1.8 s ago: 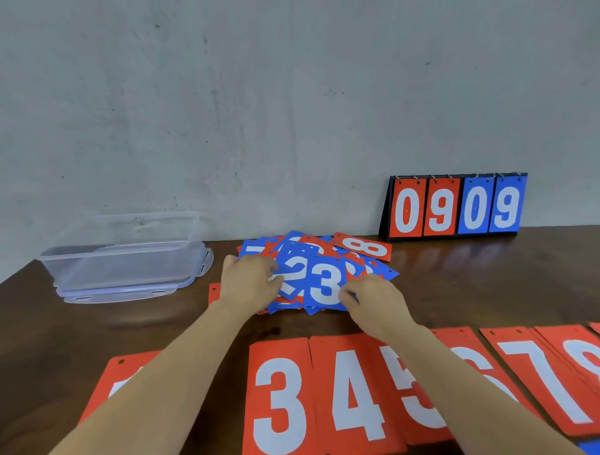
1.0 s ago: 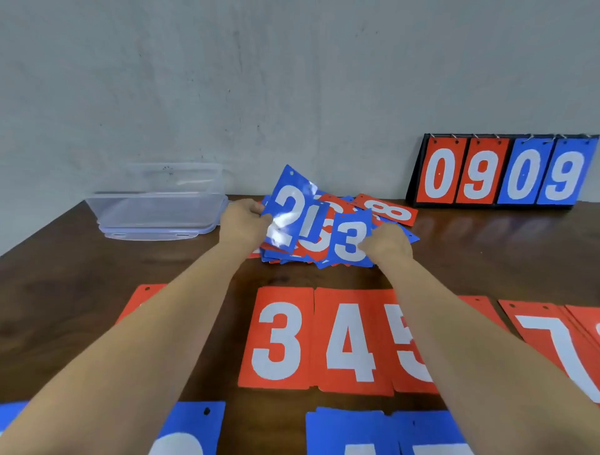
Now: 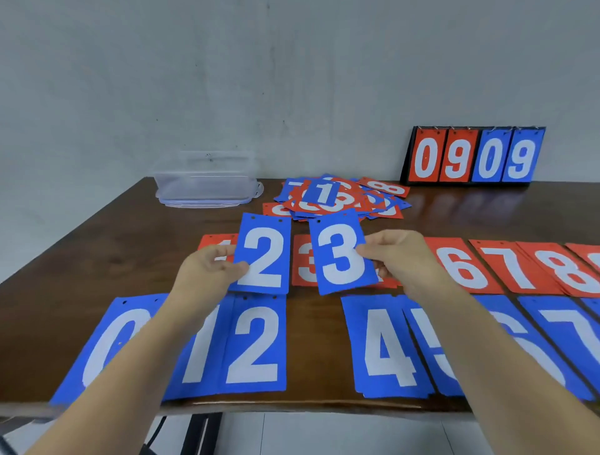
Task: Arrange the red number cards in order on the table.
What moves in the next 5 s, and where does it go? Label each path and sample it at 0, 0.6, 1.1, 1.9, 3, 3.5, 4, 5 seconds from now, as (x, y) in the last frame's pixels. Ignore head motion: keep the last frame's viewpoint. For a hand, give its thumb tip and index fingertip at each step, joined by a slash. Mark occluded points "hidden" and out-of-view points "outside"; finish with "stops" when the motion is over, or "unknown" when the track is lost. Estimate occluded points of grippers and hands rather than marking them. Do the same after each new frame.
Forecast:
blue number 2 card: (262, 255) (263, 321) (264, 328) (254, 328) (253, 333) stops
blue number 3 card: (341, 253) (323, 331) (312, 328) stops
blue number 1 card: (322, 193) (322, 193) (322, 193) (322, 193) (322, 193) (322, 193) (311, 208) (289, 189)
red number 3 card: (341, 202) (341, 202) (341, 202) (341, 202) (341, 202) (341, 202) (365, 213) (365, 197)
left hand: (246, 260)/(240, 251) (232, 338)/(224, 301) (251, 362)/(244, 314) (231, 378)/(237, 314) (305, 224)/(292, 200) (321, 216)/(317, 198) (306, 203)/(297, 199) (275, 190)/(274, 188)
right hand: (357, 247)/(359, 249) (333, 330)/(348, 317) (292, 348)/(295, 319) (284, 354)/(289, 323) (335, 224)/(344, 212) (327, 219)/(334, 204) (367, 203)/(385, 192) (370, 201)/(393, 179)

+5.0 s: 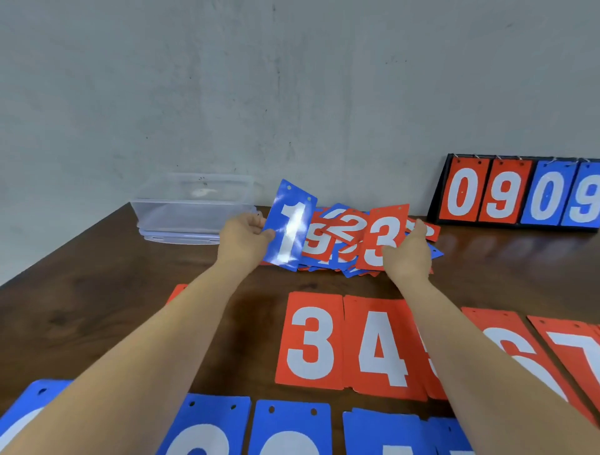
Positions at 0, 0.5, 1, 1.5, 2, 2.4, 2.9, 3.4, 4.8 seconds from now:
blue number 1 card: (290, 226) (233, 234) (145, 300) (125, 418) (141, 438) (114, 401) stops
red number 3 card: (383, 238) (343, 254) (316, 318) (304, 330) (294, 338) (307, 342) stops
red number 9 card: (317, 239) (317, 239) (317, 239) (317, 239) (317, 239) (317, 239) (317, 239) (317, 239) (340, 222)
red number 2 card: (346, 227) (346, 227) (346, 227) (346, 227) (346, 227) (346, 227) (346, 227) (349, 232) (369, 225)
left hand: (269, 231)/(267, 230) (207, 244)/(201, 249) (84, 325)/(87, 324) outside/(39, 422) outside/(53, 431) (195, 378)/(198, 325) (291, 276)/(289, 245) (312, 263)/(308, 244) (307, 233)/(299, 229)
right hand: (390, 248)/(421, 222) (342, 269)/(360, 244) (313, 337)/(343, 298) (298, 343)/(323, 304) (276, 377)/(292, 333) (290, 359)/(308, 318) (352, 271)/(368, 243) (336, 258)/(342, 236) (388, 228)/(384, 230)

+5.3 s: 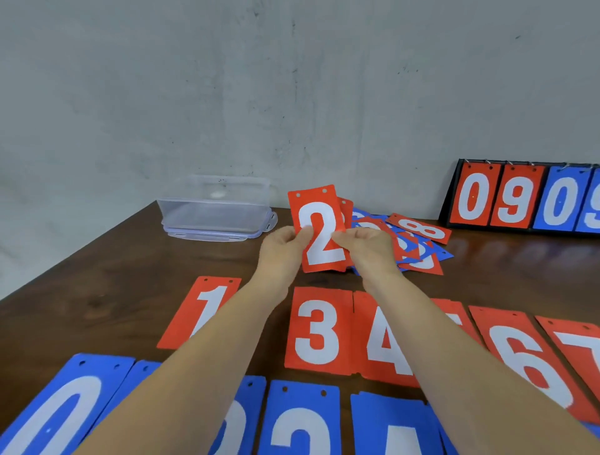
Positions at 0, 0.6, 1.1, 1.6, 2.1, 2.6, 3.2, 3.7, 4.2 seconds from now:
red number 9 card: (345, 225) (359, 273) (375, 315) (468, 319) outside outside outside stops
red number 2 card: (318, 229) (259, 302) (266, 314) (242, 306) stops
left hand: (308, 223)/(313, 232) (239, 307)/(232, 312) (243, 318)/(232, 300) (362, 308)/(342, 278) (498, 316)/(463, 282) (519, 325)/(482, 288) (445, 300)/(417, 270) (339, 254)/(323, 234) (334, 251)/(324, 237)
right hand: (334, 232)/(335, 235) (362, 282)/(387, 253) (381, 336)/(403, 307) (515, 350)/(525, 324) outside outside (522, 304)/(529, 262) (379, 253)/(385, 232) (385, 259)/(389, 241)

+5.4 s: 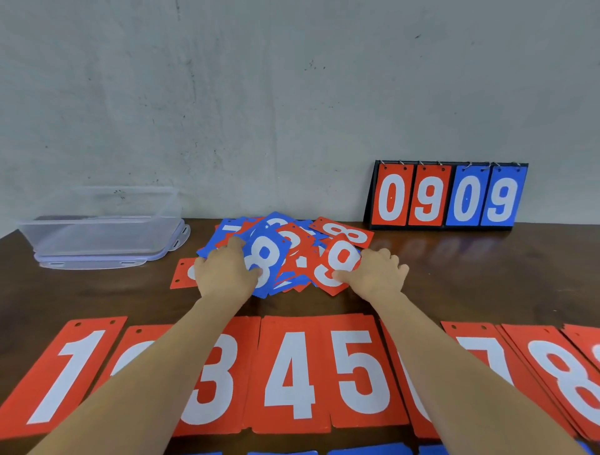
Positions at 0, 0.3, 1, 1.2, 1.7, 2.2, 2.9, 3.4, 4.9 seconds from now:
blue number 8 card: (262, 260) (280, 242) (388, 287) (473, 321) outside outside outside stops
red number 9 card: (337, 265) (351, 256) (514, 287) (569, 309) (571, 340) (557, 344) (586, 348) stops
red number 8 card: hidden hidden (279, 245) (279, 245) (279, 245) (279, 245) (279, 245) (279, 245) (270, 258)
red number 8 card: (343, 232) (343, 232) (343, 232) (343, 232) (343, 232) (343, 232) (343, 232) (343, 232) (369, 257)
left hand: (258, 263)/(239, 241) (266, 245)/(257, 237) (399, 298)/(371, 275) (491, 328)/(490, 340) outside outside (510, 381)/(457, 303) (292, 296)/(264, 254) (276, 272)/(242, 261)
right hand: (333, 271)/(365, 253) (364, 255)/(391, 234) (578, 289)/(571, 273) outside outside outside (513, 326)/(515, 271) (346, 281)/(350, 246) (373, 264)/(394, 241)

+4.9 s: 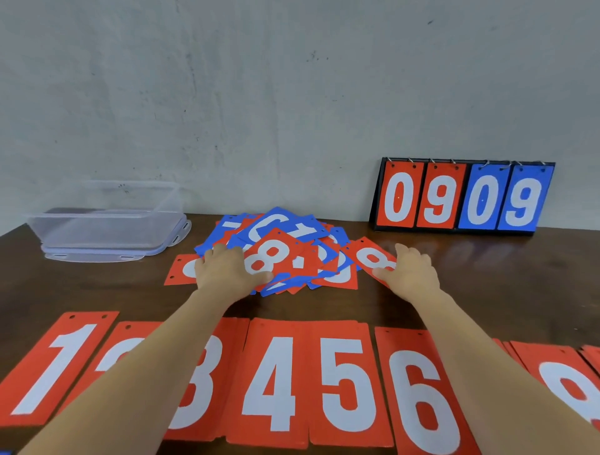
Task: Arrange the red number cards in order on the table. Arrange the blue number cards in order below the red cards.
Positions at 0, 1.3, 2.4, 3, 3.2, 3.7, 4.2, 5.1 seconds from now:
red number 8 card: (267, 257) (312, 255) (348, 251) (371, 269) (394, 285) (473, 340) (597, 383) (525, 362)
red number 8 card: (372, 259) (344, 249) (323, 220) (342, 231) (363, 244) (443, 281) hidden hidden
blue number 4 card: (236, 267) (236, 267) (223, 266) (236, 276) (265, 283) (326, 345) (372, 357) (362, 361)
left hand: (271, 272)/(238, 259) (298, 263)/(288, 264) (204, 273)/(190, 263) (216, 292)/(203, 277) (245, 306)/(230, 285) (310, 381)/(314, 376) (369, 404)/(378, 413) (379, 410)/(382, 414)
right hand: (374, 268)/(398, 244) (345, 252)/(346, 253) (354, 254)/(360, 248) (388, 280)/(399, 284) (417, 303)/(431, 306) (514, 387)/(517, 374) outside (591, 399)/outside

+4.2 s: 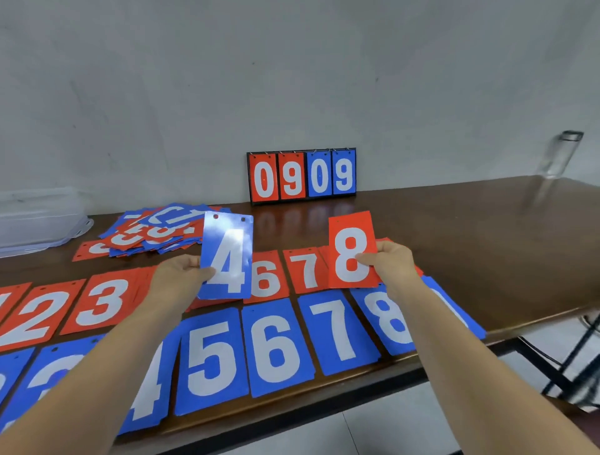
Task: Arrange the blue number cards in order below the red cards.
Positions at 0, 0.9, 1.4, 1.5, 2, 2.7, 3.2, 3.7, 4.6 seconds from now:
red number 8 card: (352, 250) (343, 264) (355, 263) stops
blue number 4 card: (227, 256) (227, 266) (185, 282) (168, 295) (152, 354) (163, 363) (163, 363) hidden hidden
blue number 0 card: (167, 217) (167, 217) (167, 217) (167, 217) (167, 217) (167, 217) (167, 217) (167, 217) (162, 240)
blue number 1 card: (185, 219) (185, 219) (185, 219) (185, 219) (185, 219) (185, 219) (185, 219) (185, 219) (203, 235)
left hand: (214, 265)/(217, 265) (223, 271)/(223, 271) (171, 290)/(152, 282) (148, 304)/(128, 294) (101, 375)/(89, 354) (131, 328)/(109, 283) (150, 255)/(132, 226) (165, 239)/(145, 214) (145, 231)/(132, 225)
right hand: (354, 255)/(360, 250) (354, 261)/(366, 244) (328, 251)/(326, 243) (317, 254)/(316, 243) (270, 273)/(273, 256) (200, 299)/(214, 262) (198, 239)/(205, 216) (167, 229)/(183, 211) (192, 228)/(219, 212)

